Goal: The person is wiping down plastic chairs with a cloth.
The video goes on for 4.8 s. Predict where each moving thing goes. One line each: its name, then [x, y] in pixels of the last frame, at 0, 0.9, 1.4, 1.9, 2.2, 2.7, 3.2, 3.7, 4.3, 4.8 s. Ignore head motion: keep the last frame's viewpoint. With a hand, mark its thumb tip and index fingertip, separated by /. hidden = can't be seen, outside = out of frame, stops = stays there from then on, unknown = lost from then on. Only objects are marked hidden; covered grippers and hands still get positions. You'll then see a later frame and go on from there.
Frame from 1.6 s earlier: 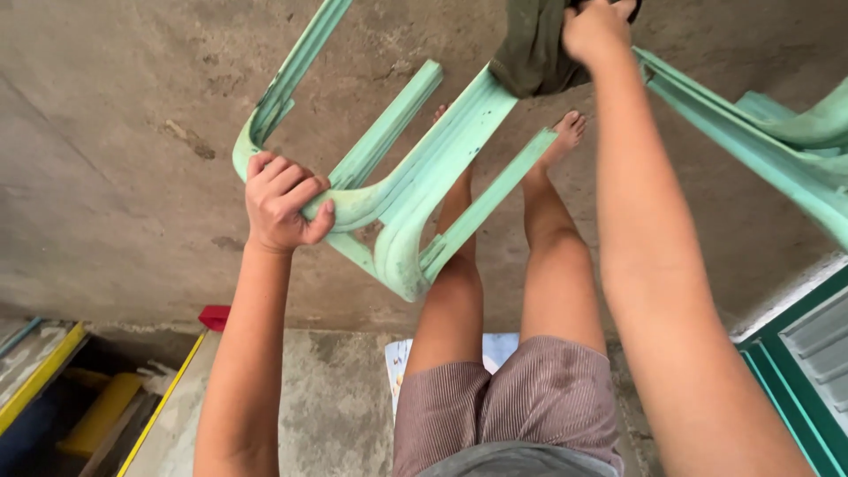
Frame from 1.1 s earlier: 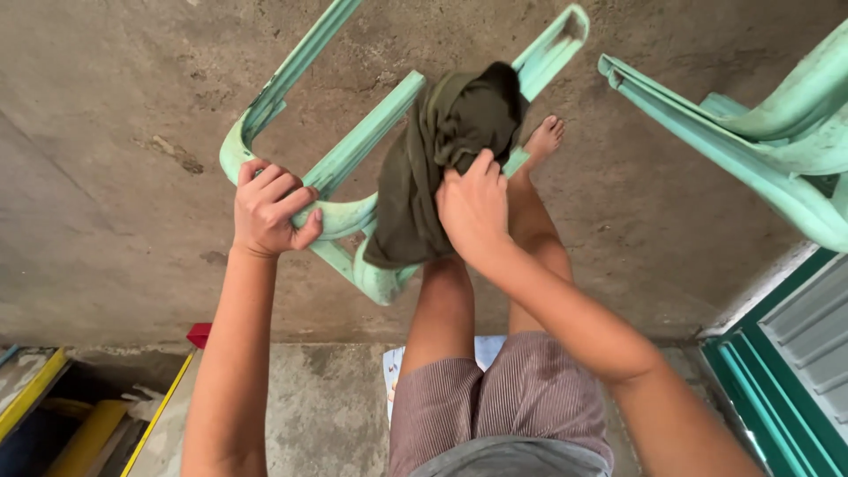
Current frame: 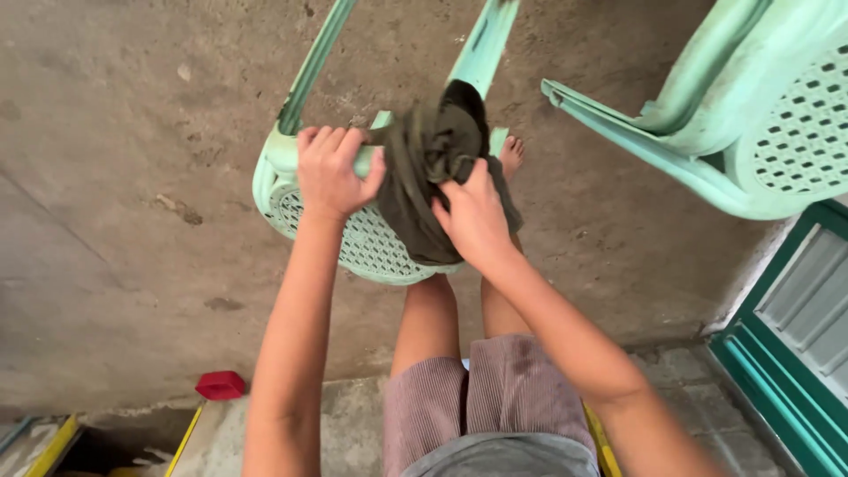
dark olive cloth: [435, 172] [532, 165] [421, 98] [467, 90] [433, 164] [659, 242] outside [838, 1] outside outside
mint green plastic stool: [371, 199] [415, 171] [456, 143] [411, 137] [385, 123] [332, 118] [301, 124] stops
left hand: [375, 149]/[361, 145] [313, 142]/[313, 156] [333, 105]/[327, 84] [327, 119]/[307, 107] [296, 136]/[274, 122] [397, 141]/[367, 115] [722, 49]/[704, 15] [749, 36]/[718, 7] [725, 43]/[704, 18] [749, 41]/[723, 14]
right hand: [436, 204]/[436, 177] [529, 184]/[534, 165] [391, 183]/[399, 177] [433, 120]/[444, 104] [465, 226]/[467, 216] [679, 252]/[701, 233] [770, 160]/outside [741, 45]/outside [785, 39]/outside outside

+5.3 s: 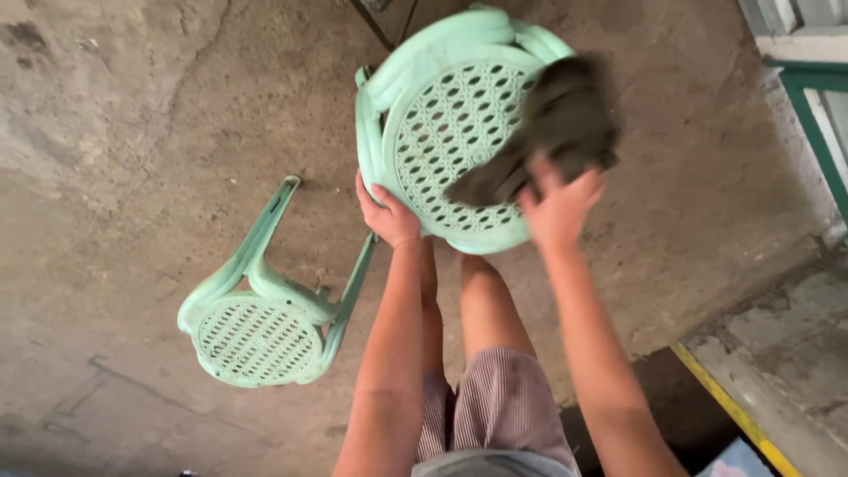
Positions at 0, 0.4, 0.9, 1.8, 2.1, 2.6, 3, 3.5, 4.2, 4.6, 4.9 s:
dark olive cloth: [556, 126] [608, 78] [650, 226] [525, 457] [536, 416] [531, 324] [521, 334] [494, 379] [500, 269] [438, 401] [495, 277]
mint green plastic stool: [470, 139] [475, 143] [463, 289] [435, 455] [452, 443] [457, 375] [445, 360] [454, 426] [428, 421] [430, 418] [425, 425]
left hand: [373, 183]/[359, 171] [371, 180]/[358, 167] [299, 288]/[323, 274] [343, 451]/[358, 429] [362, 443]/[375, 427] [385, 387]/[384, 379] [447, 331]/[437, 330] [444, 375]/[438, 376] [407, 419]/[403, 422] stops
right hand: [523, 192]/[541, 155] [606, 91]/[625, 61] [667, 264]/[639, 223] outside/[523, 451] [537, 455]/[550, 407] [534, 359]/[539, 325] [522, 367]/[530, 329] [507, 422]/[490, 406] [497, 285]/[494, 278] [452, 435]/[443, 427] [494, 294]/[492, 287]

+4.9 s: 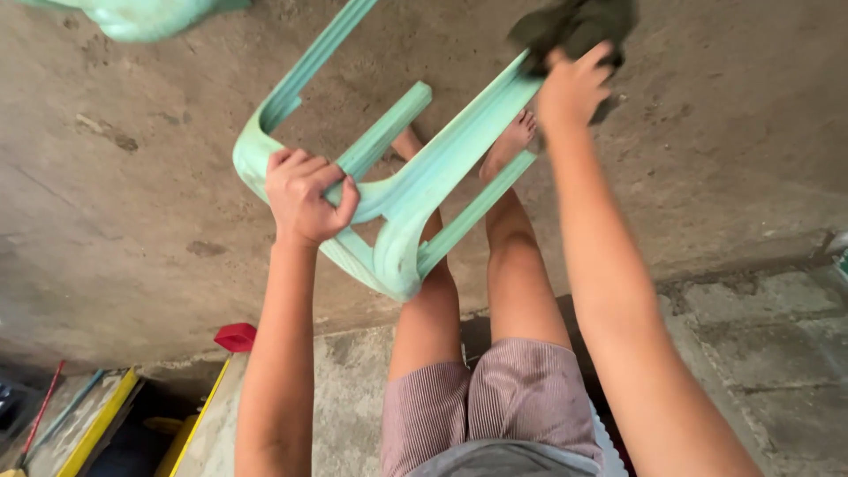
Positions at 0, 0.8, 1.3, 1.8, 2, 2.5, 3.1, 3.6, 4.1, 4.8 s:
dark olive cloth: [576, 33] [575, 179] [662, 143] [555, 220] [595, 191] [538, 19] [510, 73] [462, 139] [506, 135] [568, 128]
mint green plastic stool: [378, 192] [430, 213] [507, 196] [435, 183] [428, 196] [408, 192] [393, 190] [387, 186] [396, 187] [442, 199]
left hand: [350, 181]/[341, 185] [464, 178]/[458, 150] [377, 154]/[393, 160] [377, 120]/[362, 134] [387, 123]/[371, 126] [365, 155]/[358, 158] [353, 167]/[342, 168] [353, 156]/[343, 158] [336, 168]/[329, 169] [307, 147]/[326, 132]
right hand: [556, 67]/[555, 58] [512, 239]/[562, 191] [627, 186]/[670, 145] [549, 224]/[559, 200] [543, 255]/[546, 224] [511, 60]/[513, 59] [473, 133]/[487, 119] [443, 177]/[445, 154] unknown

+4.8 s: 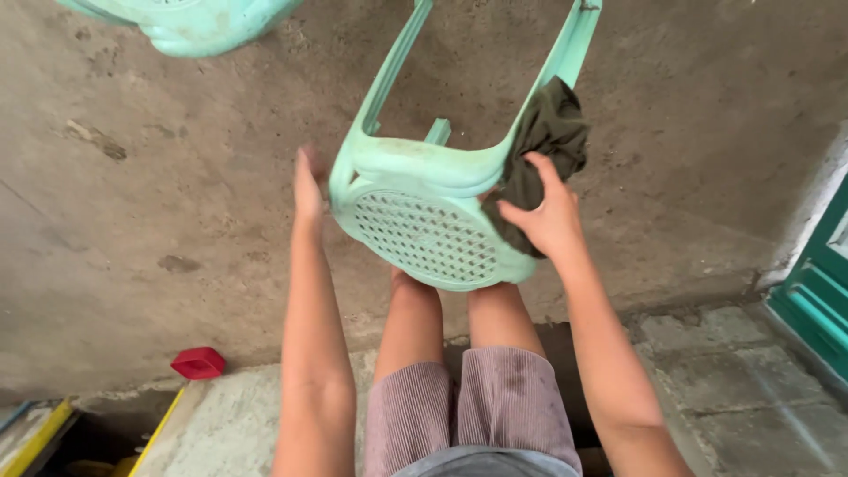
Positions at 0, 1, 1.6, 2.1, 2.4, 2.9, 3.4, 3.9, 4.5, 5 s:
dark olive cloth: [543, 146] [561, 207] [506, 89] [499, 108] [448, 160] [520, 71] [509, 90] [518, 95] [523, 110] [441, 277]
mint green plastic stool: [431, 205] [451, 192] [421, 202] [398, 206] [385, 205] [390, 202] [379, 208] [443, 170] [454, 177] [466, 171]
left hand: [307, 152]/[325, 142] [383, 117]/[362, 133] [390, 185]/[365, 186] [350, 205]/[332, 204] [346, 188]/[331, 192] [366, 201]/[346, 198] [362, 194]/[342, 194] [419, 65]/[399, 92] [343, 93]/[372, 89] [327, 140]/[346, 134]
right hand: [498, 209]/[526, 155] [538, 242]/[549, 215] [487, 129]/[499, 118] [494, 77]/[500, 69] [438, 234]/[453, 210] [499, 89]/[514, 77] [491, 120]/[506, 109] [441, 156]/[457, 133] [446, 146]/[460, 114] [470, 293]/[459, 275]

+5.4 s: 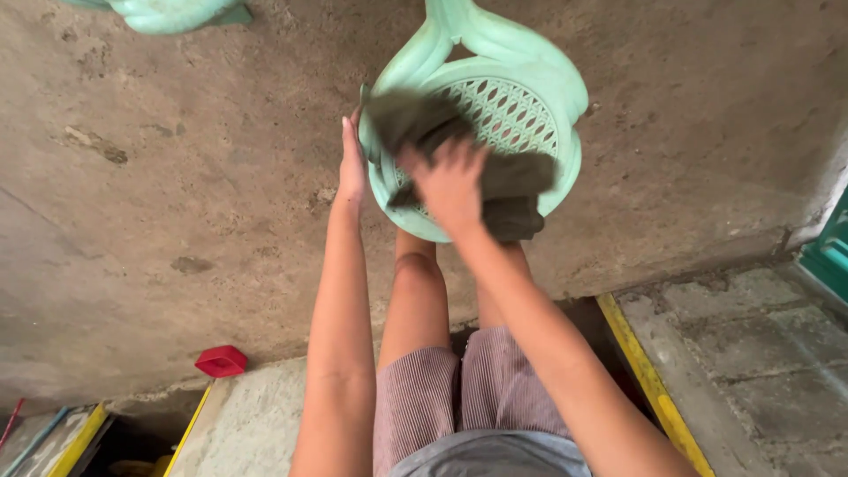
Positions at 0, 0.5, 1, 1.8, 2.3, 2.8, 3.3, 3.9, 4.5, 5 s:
dark olive cloth: [464, 166] [549, 213] [680, 233] outside outside outside outside outside outside outside
mint green plastic stool: [474, 133] [476, 139] [509, 230] outside outside outside outside stops
left hand: [342, 119]/[369, 101] [404, 140]/[363, 102] [355, 320]/[326, 251] outside outside outside outside outside outside outside
right hand: [420, 168]/[414, 140] [579, 185]/[568, 178] [713, 214]/[706, 166] unknown

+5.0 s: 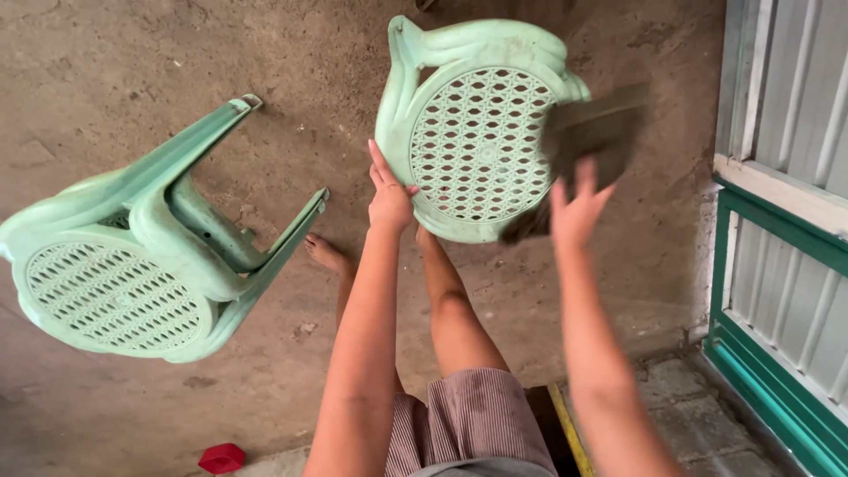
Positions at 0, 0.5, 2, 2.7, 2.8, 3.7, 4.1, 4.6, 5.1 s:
dark olive cloth: [586, 148] [541, 212] [438, 237] [482, 164] [455, 197] [491, 175] [522, 266] [540, 245] [481, 300]
mint green plastic stool: [480, 135] [447, 161] [367, 264] [380, 288] [374, 285] [376, 297] [414, 281] [426, 271] [372, 267]
left hand: [412, 191]/[366, 145] [364, 162]/[336, 140] [321, 225]/[324, 223] [329, 281]/[331, 277] [324, 271]/[327, 268] [340, 282]/[343, 276] [403, 253]/[386, 235] [321, 249]/[332, 251] [333, 217]/[323, 224]
right hand: [556, 179]/[590, 156] [556, 199]/[557, 189] [438, 271]/[427, 237] [472, 192]/[470, 170] [461, 245]/[452, 223] [490, 220]/[494, 191] [500, 306]/[509, 260] [519, 268]/[528, 240] [475, 311]/[478, 294]

